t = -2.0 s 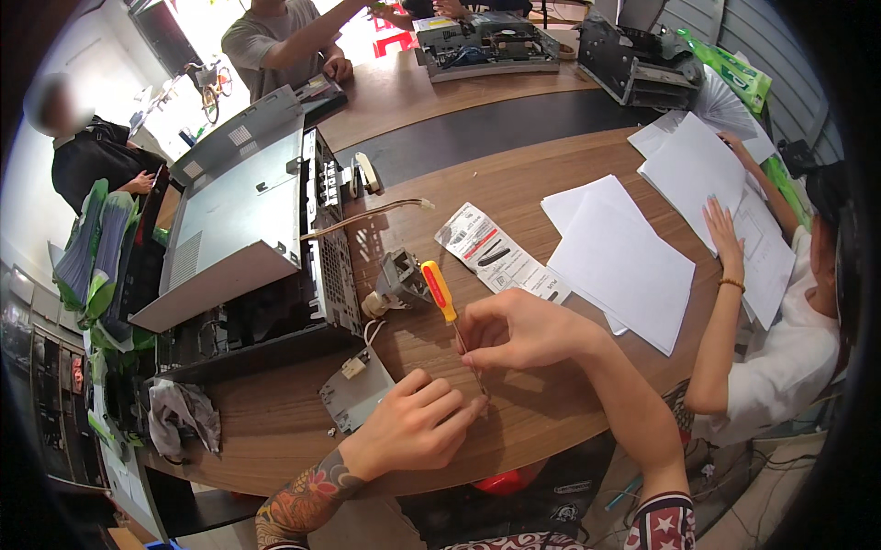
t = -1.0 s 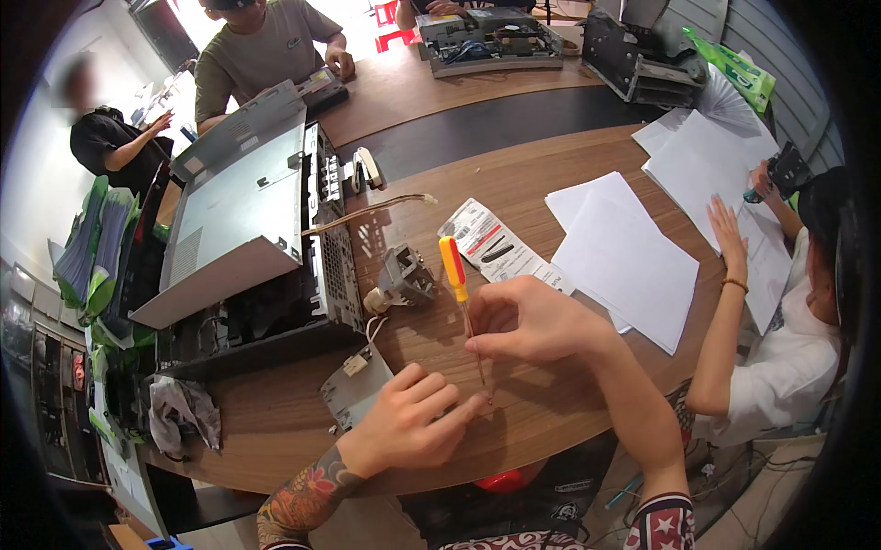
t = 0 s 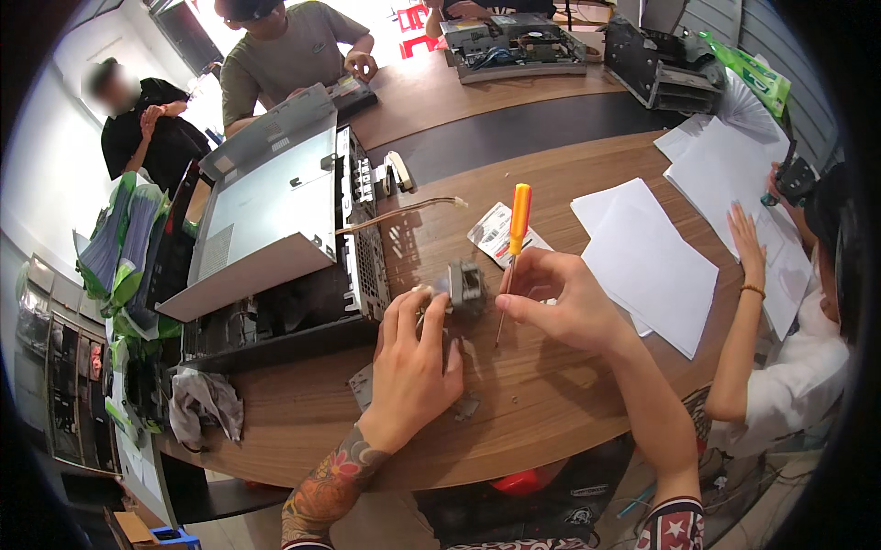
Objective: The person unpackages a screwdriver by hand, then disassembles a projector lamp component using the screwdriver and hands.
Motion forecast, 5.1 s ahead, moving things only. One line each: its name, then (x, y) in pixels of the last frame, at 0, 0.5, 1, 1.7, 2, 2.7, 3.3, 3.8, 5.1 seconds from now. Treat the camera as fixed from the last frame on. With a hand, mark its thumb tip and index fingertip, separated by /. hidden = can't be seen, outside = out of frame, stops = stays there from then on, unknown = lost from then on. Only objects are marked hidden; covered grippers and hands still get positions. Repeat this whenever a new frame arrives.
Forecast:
yellow and red screwdriver: (516, 243) (517, 242) (518, 239) (539, 256) (534, 268) (528, 257) (512, 283) (506, 290) (480, 304)
projector lamp assembly: (454, 290) (472, 327) (473, 323) (455, 314) (452, 314) (462, 318) (464, 315) (467, 316) (460, 321)
left hand: (449, 347)/(437, 290) (457, 360)/(441, 303) (479, 358)/(438, 292) (448, 350)/(463, 308) (440, 343)/(466, 313) (457, 361)/(447, 328) (459, 359)/(467, 332) (462, 358)/(463, 330) (448, 357)/(448, 291)
right hand: (501, 303)/(506, 297) (499, 306)/(501, 296) (502, 307)/(505, 288) (497, 310)/(496, 297) (492, 322)/(494, 304) (497, 312)/(499, 296) (489, 334)/(485, 317) (484, 336)/(485, 315) (479, 346)/(466, 295)

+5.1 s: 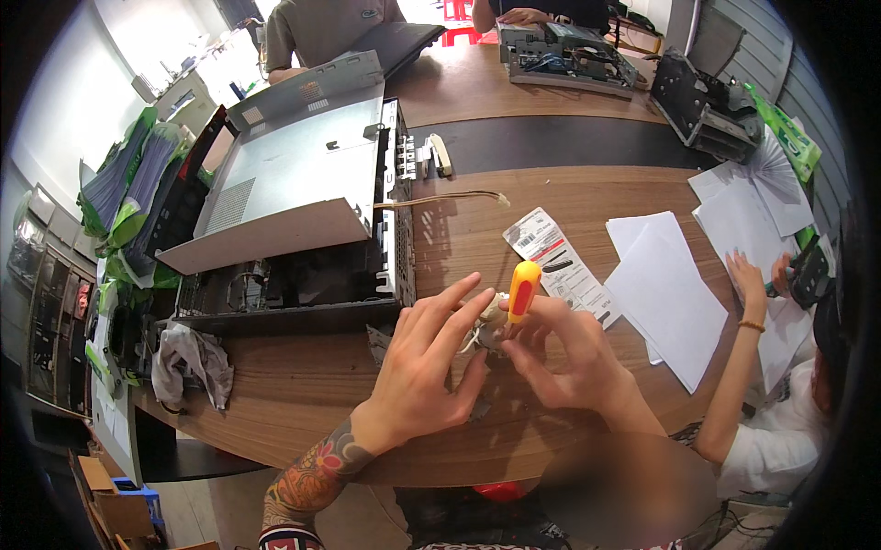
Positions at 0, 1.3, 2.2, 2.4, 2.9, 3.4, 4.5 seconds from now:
yellow and red screwdriver: (519, 307) (528, 334) (542, 338) (548, 356) (564, 344) (566, 346) (569, 330)
projector lamp assembly: (494, 320) (494, 328) (489, 342) (493, 344) (490, 348) (497, 349) (501, 349)
left hand: (472, 355)/(491, 289) (483, 360)/(494, 305) (487, 352)/(473, 314) (484, 354)/(479, 317) stops
right hand: (508, 349)/(509, 295) (518, 353)/(504, 332) (518, 361)/(505, 333) (514, 373)/(524, 345) (535, 354)/(532, 337) (545, 377)/(558, 324) (550, 348)/(547, 314)

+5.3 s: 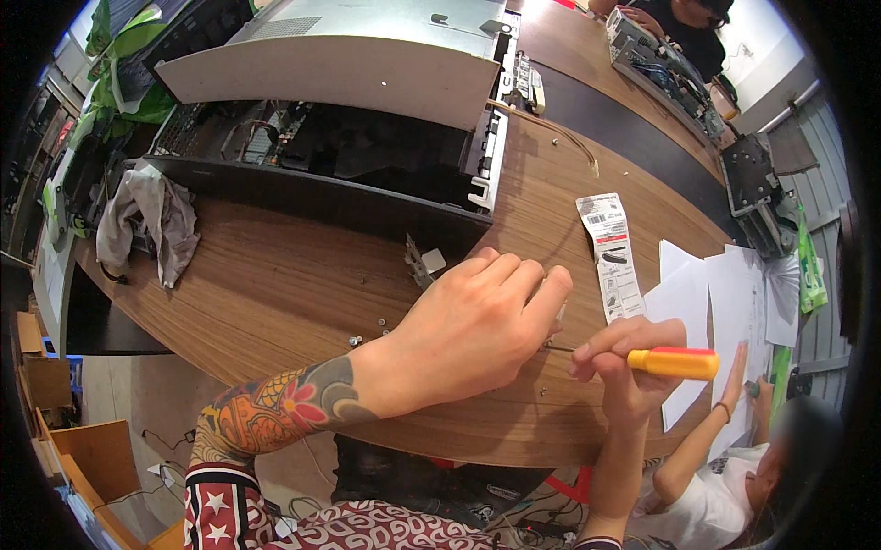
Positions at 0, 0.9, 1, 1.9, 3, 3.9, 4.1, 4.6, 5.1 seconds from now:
yellow and red screwdriver: (647, 360) (628, 337) (632, 339) (626, 335) (623, 332) (636, 327) (628, 325) (628, 321) (627, 293)
right hand: (593, 371)/(624, 327) (572, 357)/(581, 338) (579, 350)/(590, 339) (570, 355)/(578, 322) (562, 359)/(577, 336) (592, 338)/(587, 323) (588, 338)/(581, 322) (587, 339)/(583, 324) (604, 323)/(595, 314)

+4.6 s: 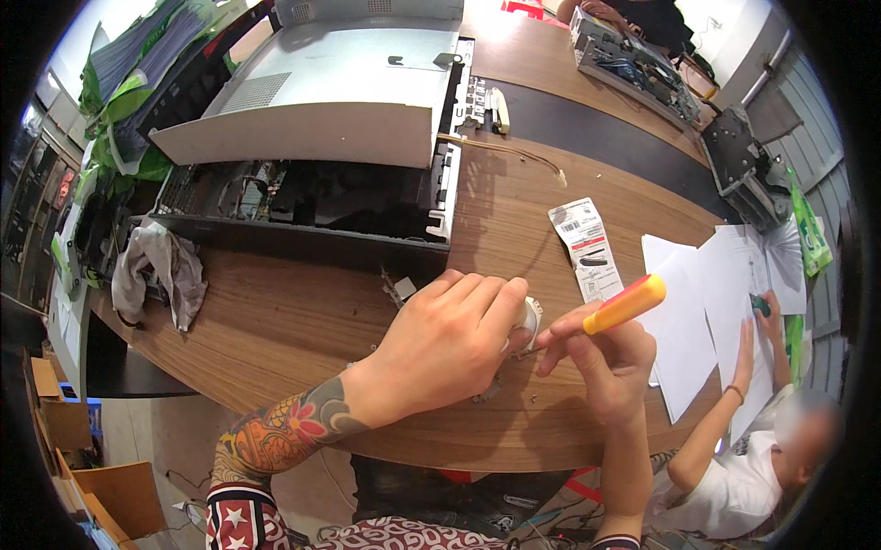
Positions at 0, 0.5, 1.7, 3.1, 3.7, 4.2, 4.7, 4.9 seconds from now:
yellow and red screwdriver: (600, 320) (595, 294) (538, 289) (541, 287) (589, 255) (591, 245) (574, 242) (571, 238)
projector lamp assembly: (526, 323) (522, 327) (503, 331) (450, 326) (450, 326) (450, 326) (450, 326) (445, 319)
left hand: (509, 336)/(519, 294) (505, 338)/(522, 294) (487, 349)/(524, 302) (493, 423)/(525, 409) (496, 413)/(536, 408) (388, 320)/(393, 284) (385, 336)/(364, 295) (383, 326)/(362, 293)
right hand: (562, 343)/(555, 329) (576, 326)/(565, 318) (538, 327)/(527, 325) (540, 324)/(534, 326) (577, 285)/(570, 290) (578, 274)/(568, 279) (562, 277)/(550, 276) (559, 268)/(550, 268)

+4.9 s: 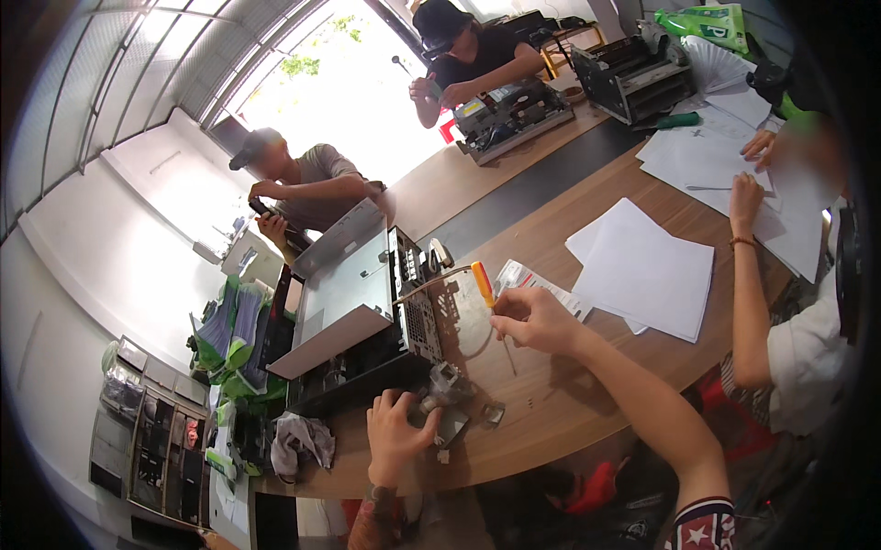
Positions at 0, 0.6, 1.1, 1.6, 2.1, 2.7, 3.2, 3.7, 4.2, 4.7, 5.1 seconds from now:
yellow and red screwdriver: (489, 298) (487, 290) (500, 273) (510, 265) (528, 259) (514, 299) (517, 297) (516, 298) (524, 306) (514, 306) (529, 302)
projector lamp assembly: (440, 386) (453, 388) (481, 370) (477, 368) (467, 341) (467, 364) stops
left hand: (437, 414)/(417, 401) (430, 404)/(429, 387) (452, 382)/(474, 365) (473, 374)/(471, 353) (475, 353)/(475, 328) (481, 357)/(490, 337) (471, 368)/(485, 336) stops
right hand: (491, 320)/(494, 322) (488, 315)/(490, 316) (499, 296)/(492, 295) (506, 288)/(500, 291) (522, 283)/(513, 283) (511, 323)/(501, 320) (513, 321)/(505, 319) (513, 321)/(505, 319) (510, 318)/(515, 312) (505, 315)/(505, 310) (513, 314)/(519, 304)

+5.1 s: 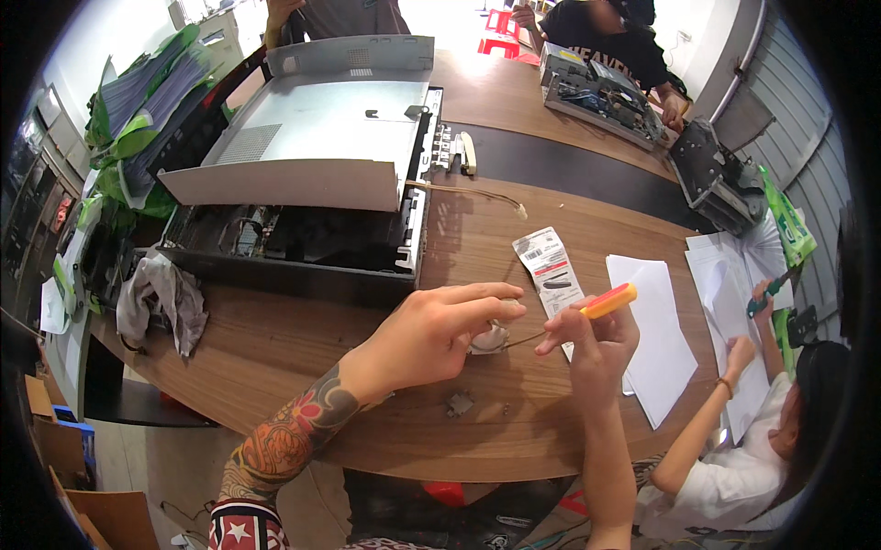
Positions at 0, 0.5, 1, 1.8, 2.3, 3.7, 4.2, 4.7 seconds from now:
yellow and red screwdriver: (589, 311) (593, 304) (581, 294) (575, 314) (573, 296) (574, 296) (578, 304) (571, 291)
right hand: (564, 310)/(571, 302) (576, 304)/(570, 303) (574, 300)/(560, 291) (547, 323)/(547, 310) (551, 314)/(544, 301) (548, 318)/(533, 307) (540, 320)/(542, 305) (545, 317)/(535, 300)

